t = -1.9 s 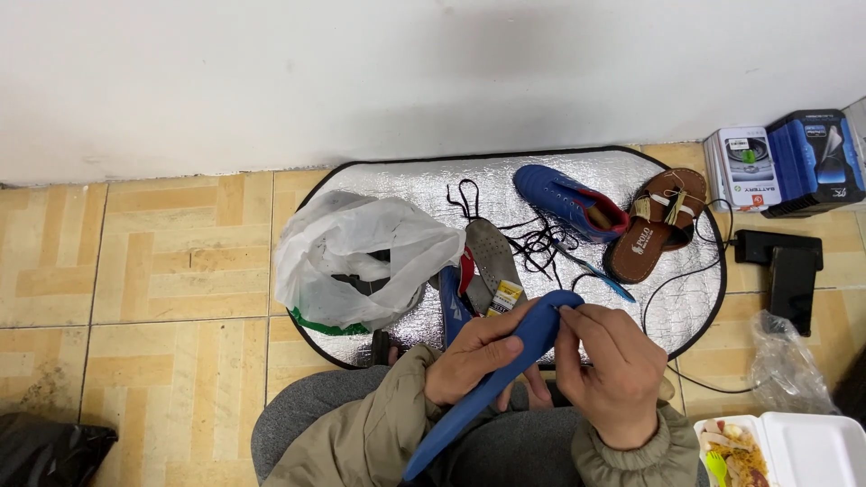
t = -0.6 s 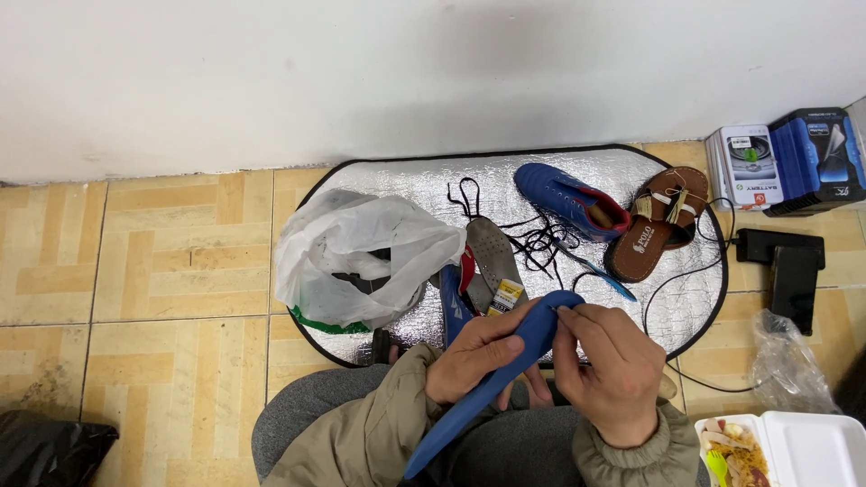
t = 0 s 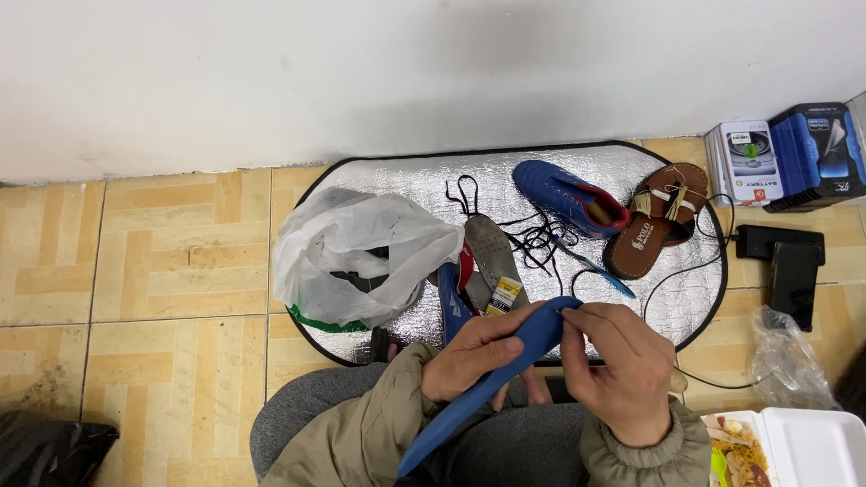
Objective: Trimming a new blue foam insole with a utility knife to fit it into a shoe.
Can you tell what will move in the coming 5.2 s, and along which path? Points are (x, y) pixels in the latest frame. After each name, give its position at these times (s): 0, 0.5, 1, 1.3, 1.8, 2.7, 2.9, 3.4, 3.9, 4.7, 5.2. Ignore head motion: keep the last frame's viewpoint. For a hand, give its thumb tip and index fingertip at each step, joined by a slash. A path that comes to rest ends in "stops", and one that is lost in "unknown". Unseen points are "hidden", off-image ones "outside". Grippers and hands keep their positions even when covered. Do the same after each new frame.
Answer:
blue foam insole: (490, 381) (487, 383) (486, 381) (486, 380) (486, 378) (456, 384) (454, 385) (457, 382) (459, 384) (461, 380) (469, 374)
left hand: (516, 340)/(552, 297) (516, 341)/(549, 302) (512, 337)/(552, 300) (511, 338)/(549, 297) (513, 343)/(545, 301) (502, 344)/(540, 310) (500, 345)/(536, 309) (503, 342)/(540, 309) (504, 344)/(540, 311) (504, 338)/(540, 306) (508, 328)/(539, 293)
right hand: (570, 328)/(567, 314) (566, 341)/(561, 324) (570, 333)/(565, 321) (568, 327)/(564, 313) (565, 329)/(561, 315) (565, 341)/(561, 327) (564, 340)/(559, 329) (563, 336)/(559, 325) (557, 342)/(551, 331) (551, 338)/(546, 327) (556, 319)/(551, 301)

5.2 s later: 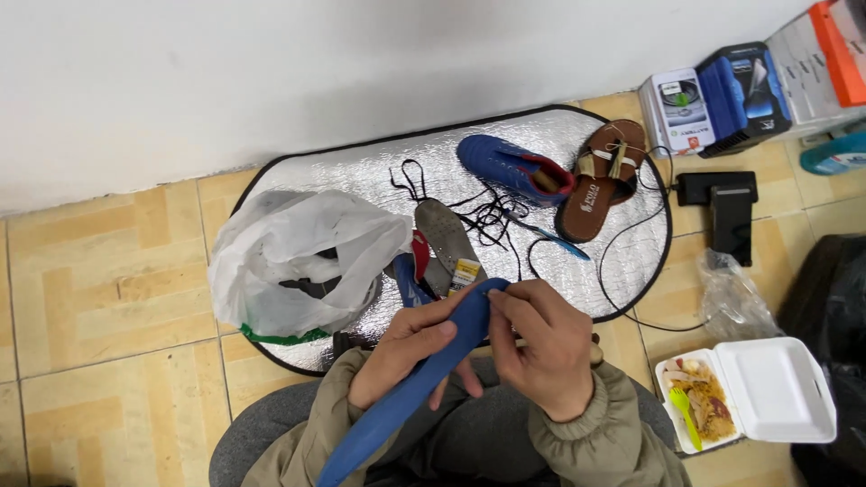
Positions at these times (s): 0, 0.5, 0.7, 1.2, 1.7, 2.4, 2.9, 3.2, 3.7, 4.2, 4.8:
right hand: (498, 312)/(489, 295) (493, 316)/(486, 302) (483, 325)/(478, 316) (504, 306)/(500, 296) (503, 322)/(497, 309) (490, 340)/(480, 330) (500, 315)/(494, 302) (499, 320)/(493, 308) (498, 333)/(488, 320) (497, 326)/(490, 316) (498, 323)/(492, 310)

